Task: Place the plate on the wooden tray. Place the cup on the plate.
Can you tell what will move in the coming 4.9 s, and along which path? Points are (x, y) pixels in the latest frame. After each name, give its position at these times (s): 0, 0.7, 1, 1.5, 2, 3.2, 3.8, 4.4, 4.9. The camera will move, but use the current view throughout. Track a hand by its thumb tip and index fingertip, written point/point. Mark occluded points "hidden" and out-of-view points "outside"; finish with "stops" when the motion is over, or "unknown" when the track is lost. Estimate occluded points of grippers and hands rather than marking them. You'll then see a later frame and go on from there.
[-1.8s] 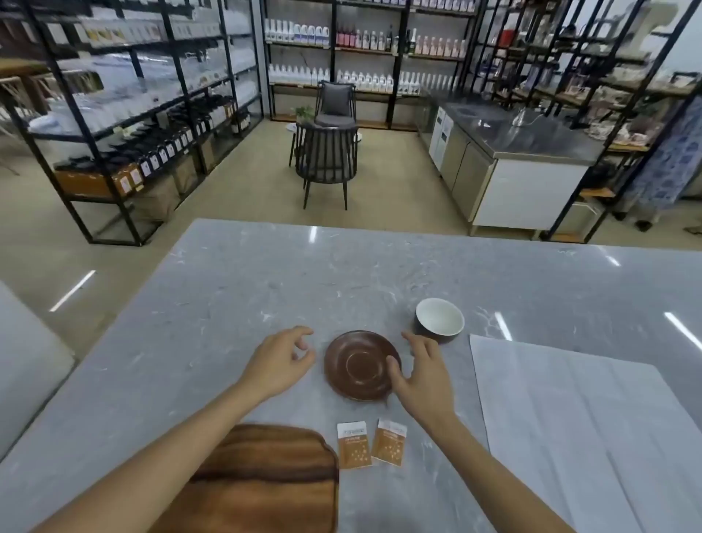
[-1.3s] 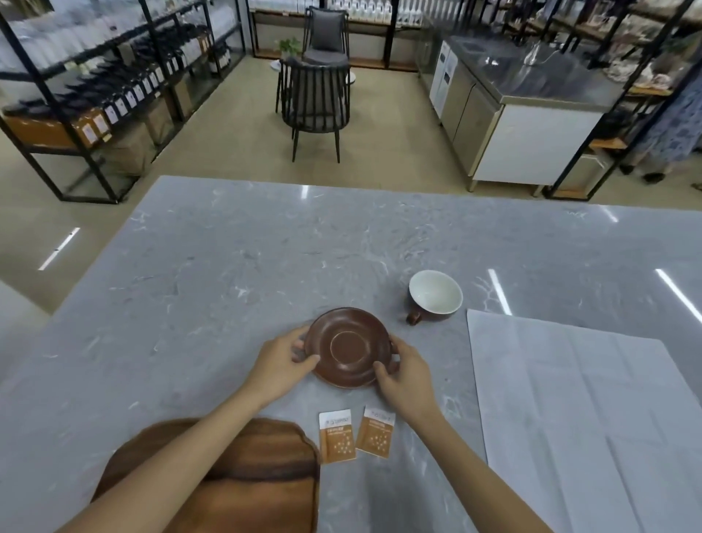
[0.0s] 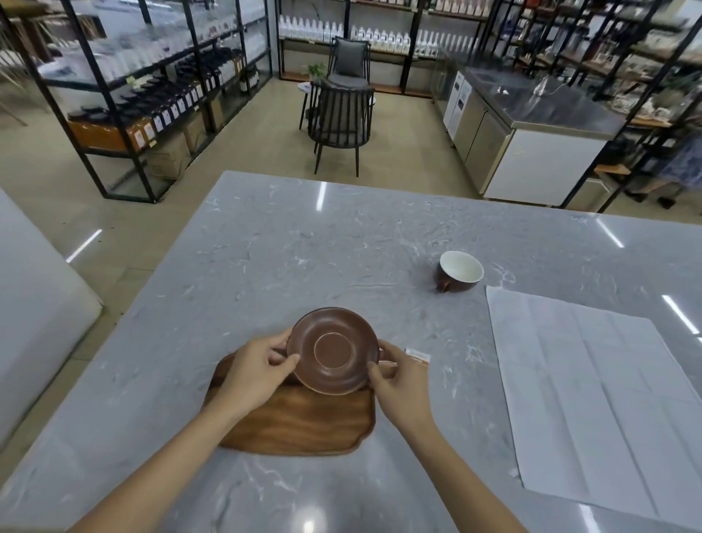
brown saucer: (333, 351) (309, 391) (308, 392) (308, 394) (310, 393) (302, 399) stops
left hand: (297, 358)/(297, 325) (266, 398)/(259, 373) (267, 404)/(258, 375) (263, 406)/(255, 375) (263, 407)/(255, 374) (387, 274)/(389, 270) (446, 263)/(447, 251) (450, 272)/(453, 251) (440, 273)/(442, 250)
right hand: (371, 364)/(365, 342) (343, 407)/(343, 383) (341, 411)/(345, 385) (341, 413)/(347, 387) (340, 412)/(348, 388) (455, 321)/(450, 316) (447, 278)/(433, 283) (445, 284)/(437, 287) (436, 287)/(425, 291)

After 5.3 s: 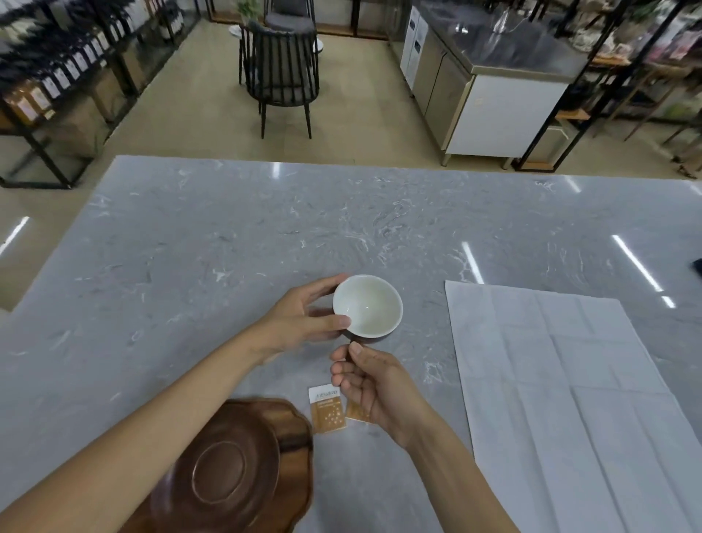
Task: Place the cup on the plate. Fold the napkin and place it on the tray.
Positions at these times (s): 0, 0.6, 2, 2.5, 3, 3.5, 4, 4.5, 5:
brown cup with white interior: (367, 308) (269, 417) (205, 467) (211, 465) (214, 465) (218, 459) (217, 457) (200, 458) (200, 458)
left hand: (350, 322)/(350, 278) (245, 443)/(248, 375) (170, 516)/(169, 440) (174, 531)/(169, 441) outside/(165, 448) outside/(166, 448) outside/(165, 450) outside/(284, 502) outside
right hand: (347, 344)/(329, 358) (252, 474)/(223, 507) outside (222, 505)/(235, 444) (227, 505)/(237, 455) (227, 502)/(244, 454) (225, 502)/(243, 452) (352, 518)/(342, 506) outside/(558, 526)

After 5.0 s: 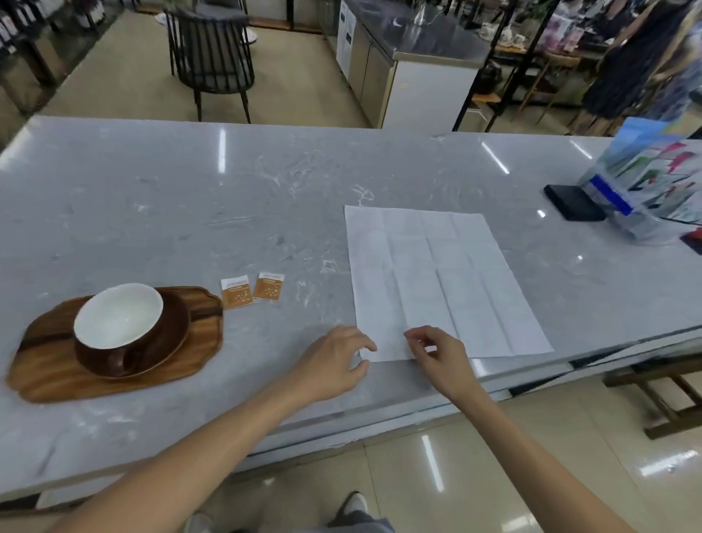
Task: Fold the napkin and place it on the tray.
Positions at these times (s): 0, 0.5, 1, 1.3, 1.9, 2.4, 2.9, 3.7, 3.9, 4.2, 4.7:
white napkin: (437, 277) (437, 277) (424, 270) (433, 272) (449, 291) (418, 302) (398, 304) (410, 301) stops
left hand: (367, 360)/(373, 348) (398, 366)/(403, 358) (358, 331)/(372, 319) (350, 294)/(337, 302) (342, 268)/(337, 277) (315, 257)/(327, 260) (312, 258)/(309, 268) (367, 308)/(353, 285) (416, 337)/(411, 311) (372, 338)/(361, 309) (373, 347)/(351, 316)
right hand: (415, 343)/(406, 340) (454, 356)/(453, 341) (515, 341)/(508, 327) (543, 289)/(541, 288) (597, 300)/(593, 310) (529, 251)/(519, 264) (477, 260)/(481, 277) (457, 299)/(467, 276) (439, 321)/(438, 294) (479, 333)/(489, 309) (479, 325)/(485, 300)

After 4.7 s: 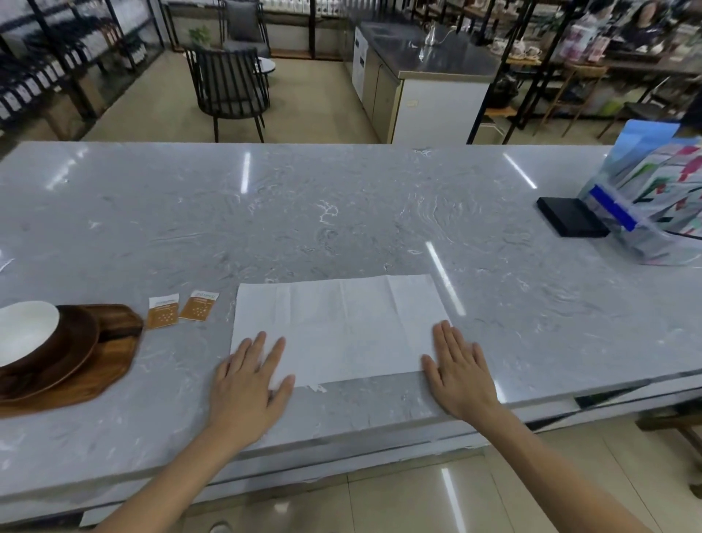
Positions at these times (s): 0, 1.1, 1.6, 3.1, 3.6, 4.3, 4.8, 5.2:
white napkin: (342, 327) (351, 334) (349, 334) (230, 294) (214, 255) (313, 169) (317, 194) (285, 368)
left hand: (290, 377)/(278, 341) (269, 368)/(260, 360) (268, 350)/(274, 329) (127, 35)/(136, 25) (118, 63)/(118, 54) (248, 20)/(255, 12) (245, 172)/(253, 164) (199, 440)/(211, 441)
right hand: (429, 355)/(441, 326) (392, 318)/(392, 291) (353, 442)/(342, 422) (428, 37)/(434, 32) (423, 81)/(417, 71) (431, 53)/(429, 55) (420, 173)/(419, 171) (384, 436)/(375, 431)

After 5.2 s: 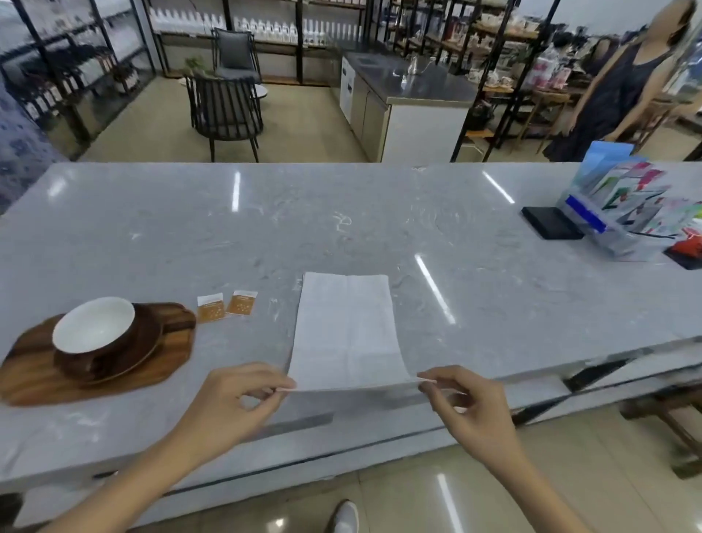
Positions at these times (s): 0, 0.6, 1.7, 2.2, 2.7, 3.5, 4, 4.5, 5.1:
white napkin: (348, 335) (350, 328) (344, 323) (344, 320) (344, 320) (350, 341) (344, 349) (366, 290) (356, 296)
left hand: (281, 396)/(298, 390) (292, 321)/(296, 309) (306, 280)/(306, 279) (342, 316)/(335, 296) (326, 338)/(326, 313) (337, 338)/(339, 334) (337, 305)/(345, 290) (341, 253)/(339, 253) (315, 270)/(323, 268)
right hand: (426, 388)/(421, 381) (424, 327)/(424, 314) (391, 288)/(393, 283) (359, 313)/(371, 291) (357, 333)/(363, 306) (393, 322)/(399, 305) (395, 331)/(400, 314) (411, 268)/(412, 268) (401, 287)/(397, 283)

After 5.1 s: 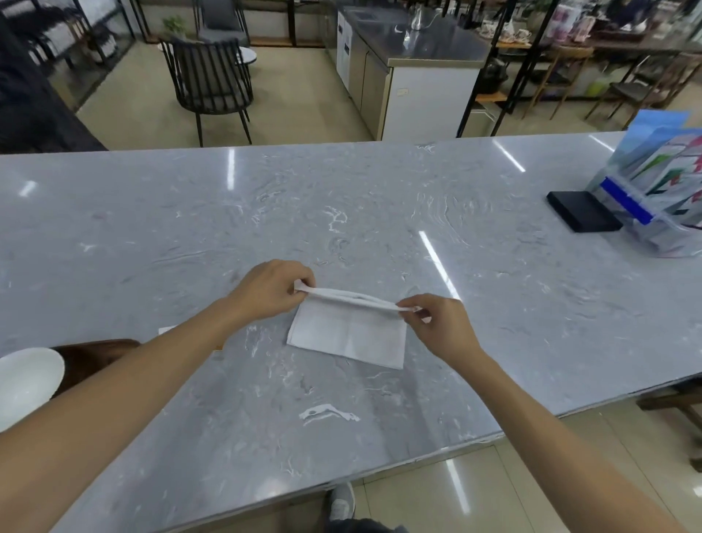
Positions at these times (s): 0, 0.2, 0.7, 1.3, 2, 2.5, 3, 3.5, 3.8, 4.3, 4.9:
white napkin: (351, 325) (351, 332) (348, 332) (350, 334) (355, 345) (346, 377) (338, 404) (334, 431) (337, 418) (339, 394) (340, 395)
left hand: (300, 294)/(310, 291) (286, 323)/(298, 320) (292, 354)/(292, 348) (333, 322)/(326, 290) (334, 329)/(339, 299) (337, 374)/(351, 356) (313, 502)/(326, 424) (290, 492)/(314, 446) (297, 451)/(313, 432) (310, 398)/(301, 411) (313, 393)/(307, 386)
right hand: (407, 312)/(401, 306) (408, 347)/(398, 338) (404, 371)/(392, 361) (369, 332)/(378, 301) (380, 360)/(386, 329) (338, 509)/(360, 445) (368, 485)/(358, 439) (375, 481)/(358, 470) (369, 473)/(361, 443) (367, 405)/(366, 413) (371, 409)/(379, 402)

